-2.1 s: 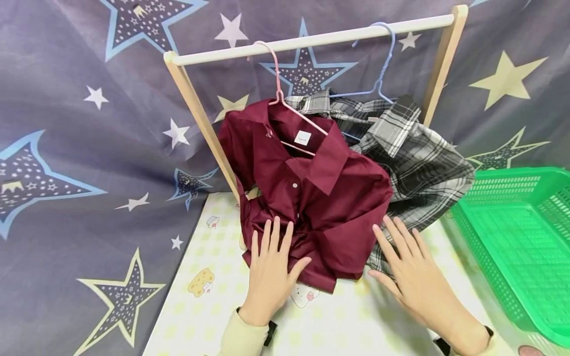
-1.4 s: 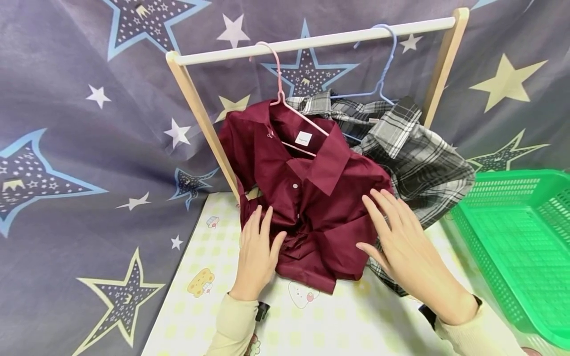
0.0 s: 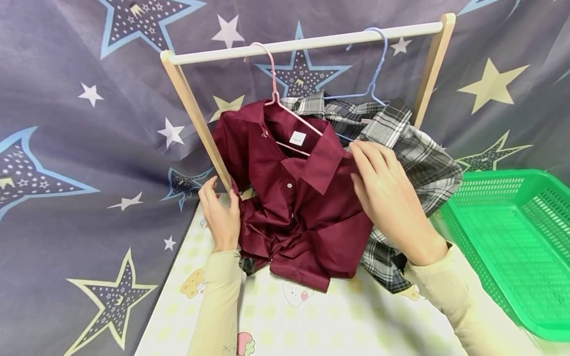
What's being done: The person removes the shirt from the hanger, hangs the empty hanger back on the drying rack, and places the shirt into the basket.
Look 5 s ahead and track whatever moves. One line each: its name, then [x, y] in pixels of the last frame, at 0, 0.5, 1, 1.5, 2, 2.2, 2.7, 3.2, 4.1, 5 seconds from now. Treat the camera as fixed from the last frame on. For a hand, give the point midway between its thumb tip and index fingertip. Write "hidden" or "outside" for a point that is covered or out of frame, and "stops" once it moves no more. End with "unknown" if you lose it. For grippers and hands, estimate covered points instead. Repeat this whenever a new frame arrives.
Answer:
maroon shirt: [298, 198] [298, 197] [298, 197] [297, 197] [297, 197] [297, 195] [299, 193] [302, 196] [308, 212] [314, 223]
pink hanger: [280, 127] [280, 126] [280, 126] [279, 126] [278, 126] [278, 124] [284, 118] [286, 121] [291, 153] [305, 176]
left hand: [219, 183] [219, 177] [219, 174] [220, 176] [220, 176] [220, 176] [219, 175] [220, 174] [220, 175] [213, 173]
right hand: [344, 160] [342, 153] [336, 157] [333, 155] [334, 151] [335, 148] [345, 145] [353, 149] [364, 177] [372, 199]

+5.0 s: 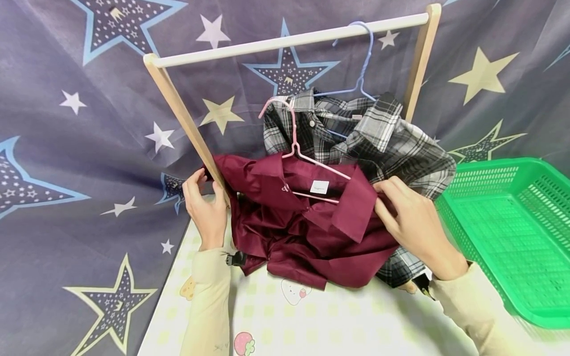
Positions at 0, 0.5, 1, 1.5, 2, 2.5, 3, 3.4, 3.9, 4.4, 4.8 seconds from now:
maroon shirt: [308, 222] [307, 229] [308, 230] [306, 232] stops
pink hanger: [297, 175] [296, 192] [298, 194] [293, 200] [291, 202] [292, 205] stops
left hand: [205, 176] [249, 173] [269, 181] [280, 187] [279, 186] [281, 190] [280, 192] [281, 192] [279, 193] [282, 190] [287, 189]
right hand: [366, 195] [366, 206] [366, 211] [359, 217] [358, 213] [335, 212] [342, 220] [348, 223] stops

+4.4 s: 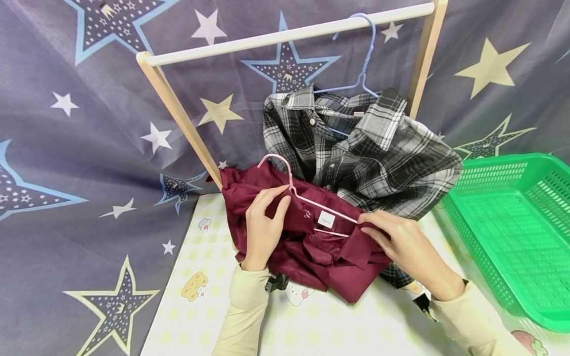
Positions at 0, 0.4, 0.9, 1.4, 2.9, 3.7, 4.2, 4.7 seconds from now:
pink hanger: [294, 210] [292, 210] [285, 208] stops
left hand: [282, 191] [287, 190] [278, 186] [273, 183] [269, 183] [273, 186] stops
right hand: [351, 226] [351, 228] [358, 237] [370, 243] [366, 226] [343, 223] stops

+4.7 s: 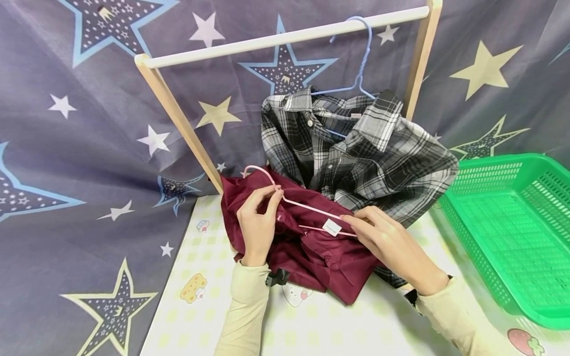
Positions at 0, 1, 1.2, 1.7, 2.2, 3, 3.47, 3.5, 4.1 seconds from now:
pink hanger: [280, 208] [293, 211] [295, 209] [302, 210] [314, 209] [329, 209] [332, 206] [332, 206] [331, 193]
left hand: [274, 189] [263, 196] [262, 196] [262, 194] [261, 193] [261, 197] [259, 199] [259, 199] [261, 205]
right hand: [339, 224] [351, 223] [354, 222] [364, 224] [380, 224] [399, 225] [404, 223] [404, 223] [400, 214]

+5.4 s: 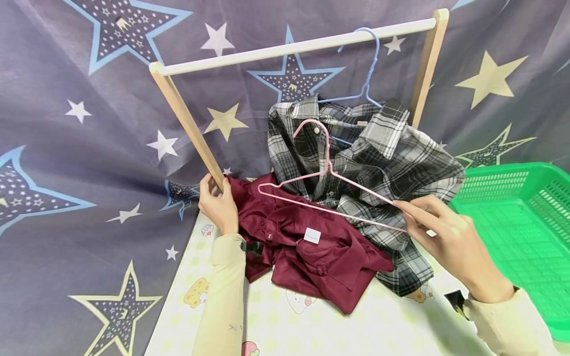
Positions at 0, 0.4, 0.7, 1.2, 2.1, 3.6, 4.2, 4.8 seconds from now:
pink hanger: [327, 189] [320, 173] [312, 161] [297, 138] [282, 123] [278, 129] stops
right hand: [391, 211] [383, 196] [374, 184] [357, 161] [337, 143] [318, 181] [293, 211] [282, 242]

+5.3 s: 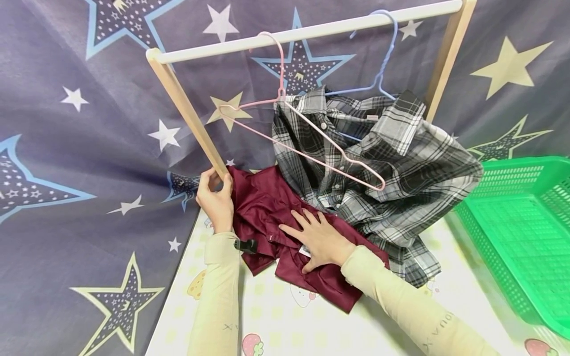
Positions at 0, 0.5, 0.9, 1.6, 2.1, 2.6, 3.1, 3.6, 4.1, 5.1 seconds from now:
maroon shirt: [305, 242] [305, 244] [301, 246] [302, 243] [304, 243] [308, 250] [333, 249] [352, 249] [373, 250] hidden
right hand: [284, 248] [287, 255] [287, 255] [290, 245] [300, 237] [301, 237] [343, 238] [373, 233] [406, 223] unknown

